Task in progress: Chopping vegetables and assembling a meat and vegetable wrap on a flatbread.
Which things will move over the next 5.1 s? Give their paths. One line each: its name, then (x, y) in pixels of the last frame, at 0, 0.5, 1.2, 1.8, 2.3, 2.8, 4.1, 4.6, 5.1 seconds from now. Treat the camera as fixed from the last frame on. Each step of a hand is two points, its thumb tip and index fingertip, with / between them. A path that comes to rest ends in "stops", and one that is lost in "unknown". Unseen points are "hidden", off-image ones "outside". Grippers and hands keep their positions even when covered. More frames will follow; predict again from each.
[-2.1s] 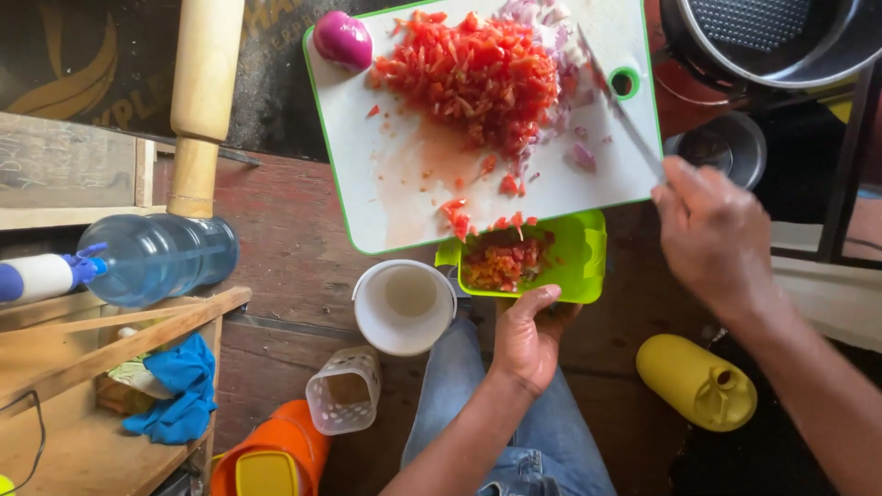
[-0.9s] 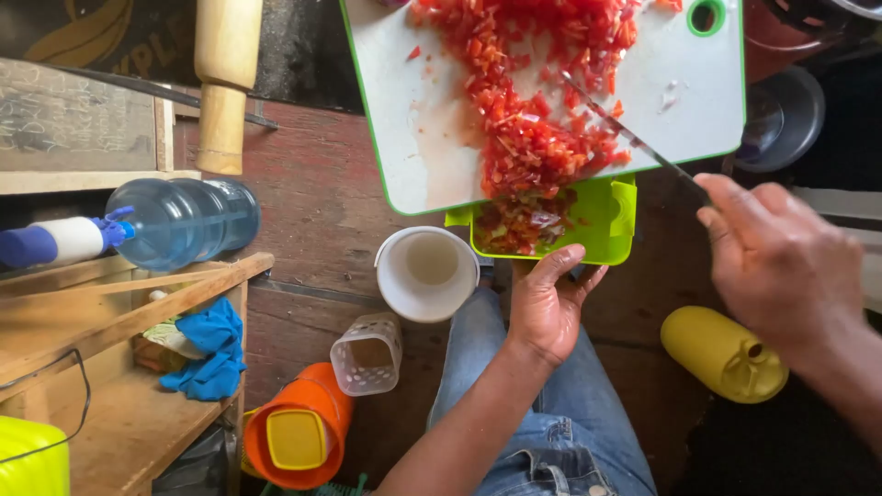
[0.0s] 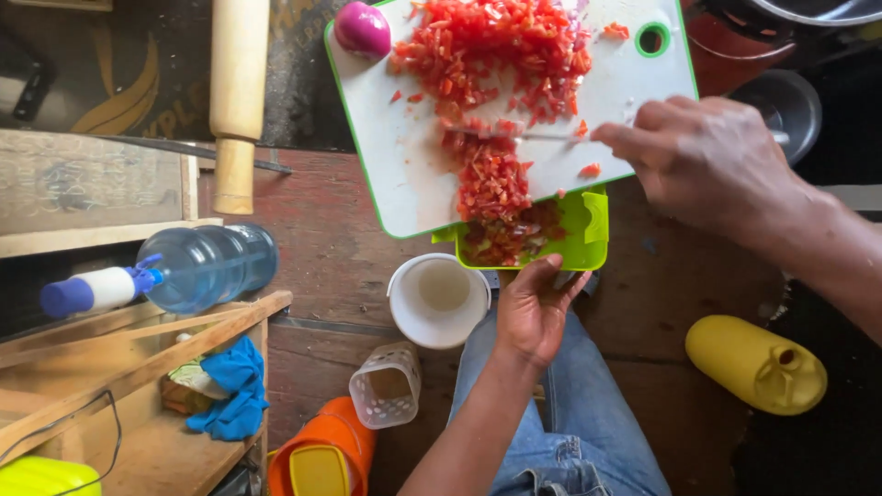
kitchen knife: (565, 136) (586, 167) (587, 249) (627, 235) (649, 93) (618, 191) (568, 136) (557, 252) (588, 264)
lime green plastic container: (531, 231) (515, 232) (507, 248) (517, 240) (527, 231) (536, 234) (506, 247) (491, 254) (507, 243)
chopped tomato and onion: (496, 83) (498, 57) (495, 53) (495, 53) (494, 45) (486, 73) (467, 70) (466, 62) (466, 62)
left hand: (556, 258)/(545, 247) (541, 261)/(526, 236) (530, 274)/(503, 244) (534, 271)/(510, 237) (546, 258)/(531, 232) (560, 259)/(533, 229) (516, 279)/(503, 246) (508, 288)/(490, 253) (521, 279)/(517, 262)
right hand: (630, 149)/(598, 133) (656, 186)/(614, 167) (673, 271)/(621, 245) (702, 278)/(669, 233) (679, 129)/(672, 109) (664, 255)/(662, 214) (611, 160)/(589, 147) (646, 261)/(591, 249) (667, 293)/(628, 261)

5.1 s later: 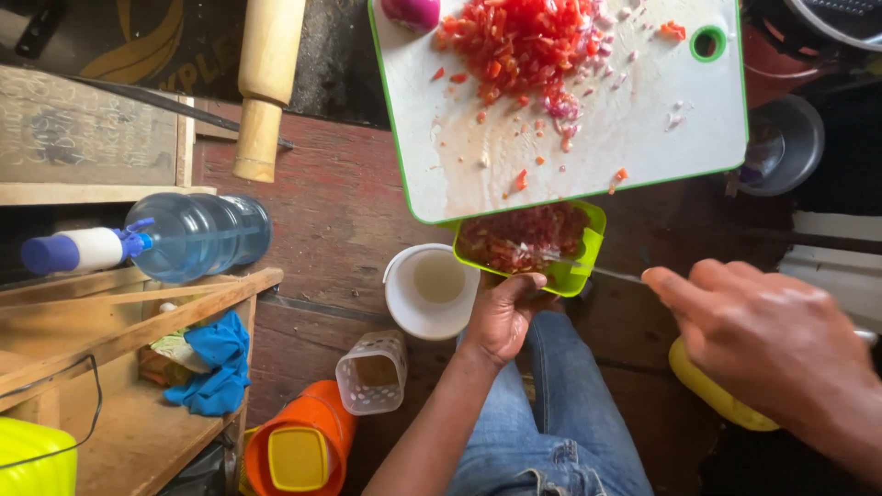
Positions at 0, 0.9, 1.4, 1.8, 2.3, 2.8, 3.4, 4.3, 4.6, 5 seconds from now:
kitchen knife: (617, 274) (743, 9) (733, 94) (615, 210) (598, 178) (595, 268) (617, 291) (607, 141) (605, 99) (619, 7)
lime green plastic container: (529, 245) (551, 236) (550, 236) (548, 234) (533, 246) (525, 253) (527, 259) (518, 250) stops
chopped tomato and onion: (524, 44) (526, 85) (517, 94) (512, 99) (502, 85) (500, 65) (500, 65) (500, 65) (500, 123) (502, 132)
left hand: (541, 283)/(537, 266) (567, 267)/(549, 239) (568, 265)/(549, 235) (567, 266)/(545, 232) (549, 281)/(535, 247) (542, 288)/(517, 249) (545, 294)/(533, 262) (533, 267)/(525, 260) (539, 273)/(524, 243) (537, 275)/(518, 242)
right hand: (697, 310)/(660, 275) (760, 42)/(756, 8) (745, 139)/(745, 111) (650, 262)/(643, 230) (661, 217)/(640, 193) (680, 292)/(634, 265) (673, 344)/(649, 298) outside (659, 85)/(638, 85) (661, 20)/(642, 8)

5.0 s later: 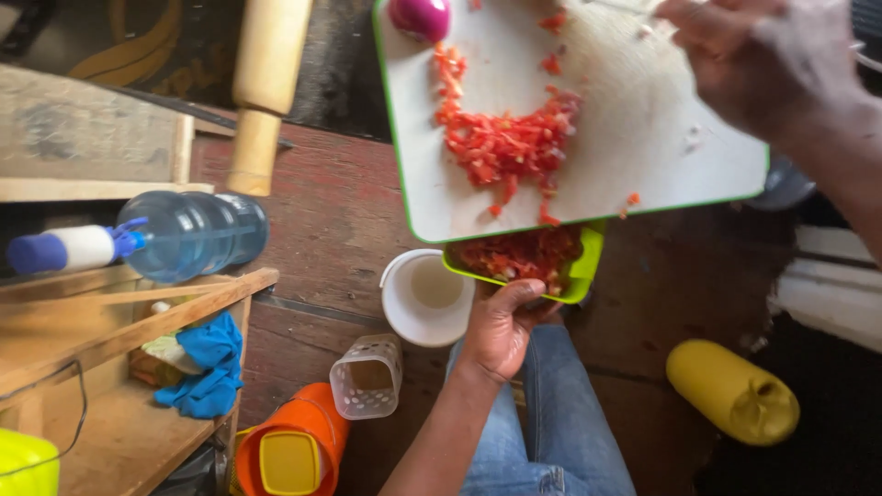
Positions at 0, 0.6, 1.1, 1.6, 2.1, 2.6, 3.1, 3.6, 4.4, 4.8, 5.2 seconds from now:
kitchen knife: (634, 10) (617, 131) (625, 184) (580, 209) (596, 281) (614, 141) (615, 280) (522, 56) (572, 87) (567, 74) (561, 59)
lime green plastic container: (524, 259) (531, 252) (536, 253) (530, 251) (527, 255) (532, 256) (523, 263) (503, 258) (501, 253) stops
chopped tomato and onion: (507, 138) (499, 145) (502, 147) (497, 144) (498, 152) (490, 153) (487, 199) (482, 202) (489, 211) (486, 204) (486, 204)
left hand: (540, 287)/(520, 251) (551, 281)/(524, 241) (557, 281)/(532, 242) (556, 276)/(526, 243) (544, 282)/(527, 255) (543, 285)/(547, 281) (533, 295)/(520, 263) (513, 283)/(513, 277) (519, 279)/(513, 268) (513, 280)/(501, 249) (517, 274)/(490, 237)
right hand: (678, 26)/(658, 12) (685, 142)/(664, 123) (677, 222)/(670, 194) (603, 281)/(605, 231) (643, 362)/(631, 307) (677, 193)/(649, 149) (692, 322)/(652, 282) (601, 57)/(565, 50) (651, 77)/(609, 68) (624, 44)/(666, 75) unknown

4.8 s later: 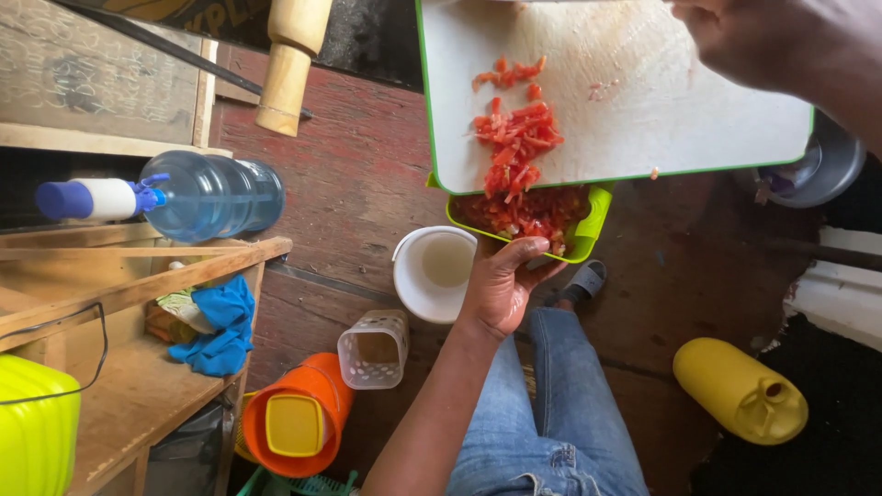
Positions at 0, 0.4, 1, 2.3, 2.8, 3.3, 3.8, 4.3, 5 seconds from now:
kitchen knife: (615, 37) (610, 20) outside (648, 121) (674, 182) (720, 213) (750, 49) (650, 280) (717, 392)
lime green plastic container: (528, 219) (526, 216) (533, 215) (533, 227) (558, 228) (580, 225) (586, 220) (566, 230) (624, 308)
chopped tomato and onion: (521, 172) (521, 172) (524, 168) (527, 226) (548, 226) (568, 223) (574, 216) (558, 222) (611, 299)
left hand: (544, 246)/(532, 216) (546, 243)/(520, 207) (552, 237)/(526, 202) (549, 259)/(524, 203) (570, 262)/(553, 228) (590, 264)/(569, 228) (596, 256)/(574, 232) (579, 266)/(559, 236) (624, 365)/(610, 310)

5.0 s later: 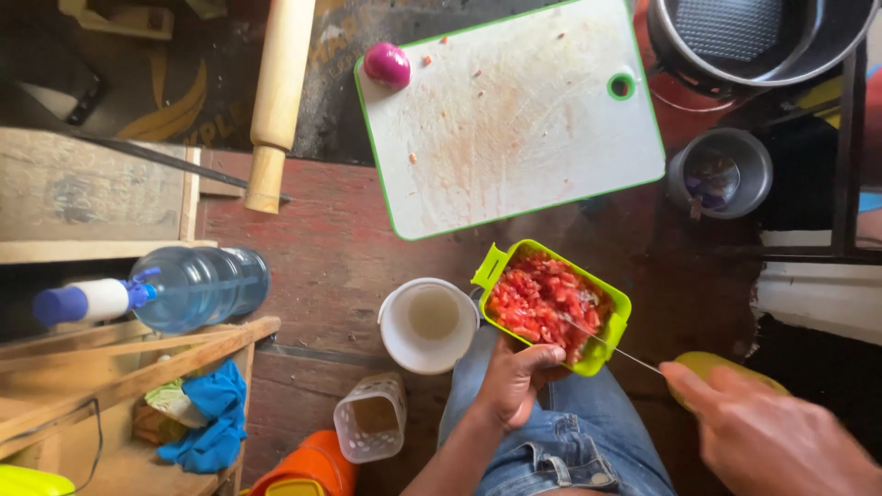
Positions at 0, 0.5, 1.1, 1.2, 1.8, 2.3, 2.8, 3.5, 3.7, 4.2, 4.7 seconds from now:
kitchen knife: (641, 362) (673, 305) (633, 267) (632, 271) (621, 278) (662, 125) (558, 93) stops
lime green plastic container: (551, 306) (573, 307) (555, 311) (548, 311) (509, 288) (491, 126) outside outside stops
chopped tomato and onion: (546, 303) (566, 306) (548, 309) (539, 309) (504, 286) (484, 130) outside outside stops
left hand: (562, 355)/(548, 312) (551, 372)/(575, 290) (517, 362)/(549, 298) (509, 366)/(548, 285) (468, 334)/(498, 289) (472, 180)/(482, 133) outside (444, 103)/(456, 96) (445, 143)/(456, 133) (433, 92)/(441, 87) (279, 335)/(274, 327)
right hand: (715, 417)/(668, 366) (724, 321)/(704, 321) (710, 287)/(664, 260) (719, 282)/(661, 259) (682, 290)/(657, 296) (703, 153)/(698, 145) (598, 47)/(595, 25) outside outside outside (185, 239)/(157, 253)

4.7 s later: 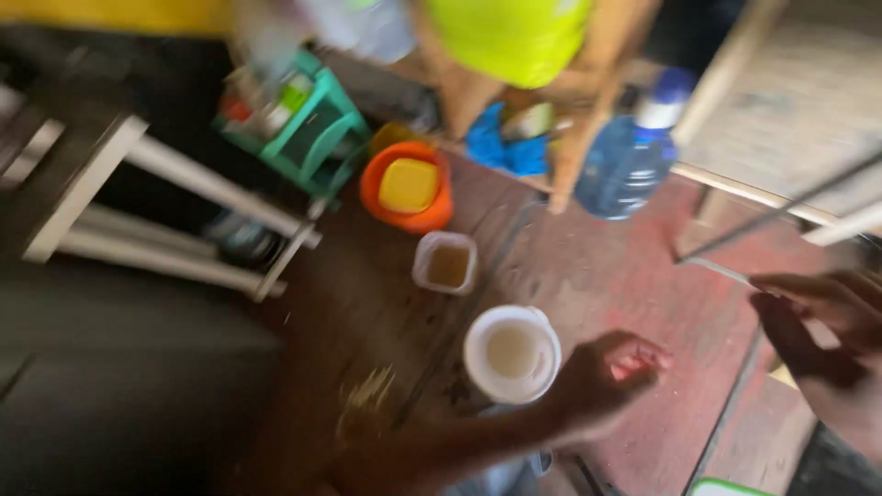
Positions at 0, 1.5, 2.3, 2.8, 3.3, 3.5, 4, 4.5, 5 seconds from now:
metal tablespoon: hidden hidden hidden (328, 182) outside outside outside outside outside
left hand: (653, 374)/(658, 367) (223, 125)/(228, 131) (240, 134)/(246, 135) (320, 205)/(322, 229) outside outside outside outside outside
right hand: (766, 312)/(763, 288) (227, 116)/(231, 117) (233, 72)/(232, 73) (285, 232)/(291, 222) outside outside outside outside outside

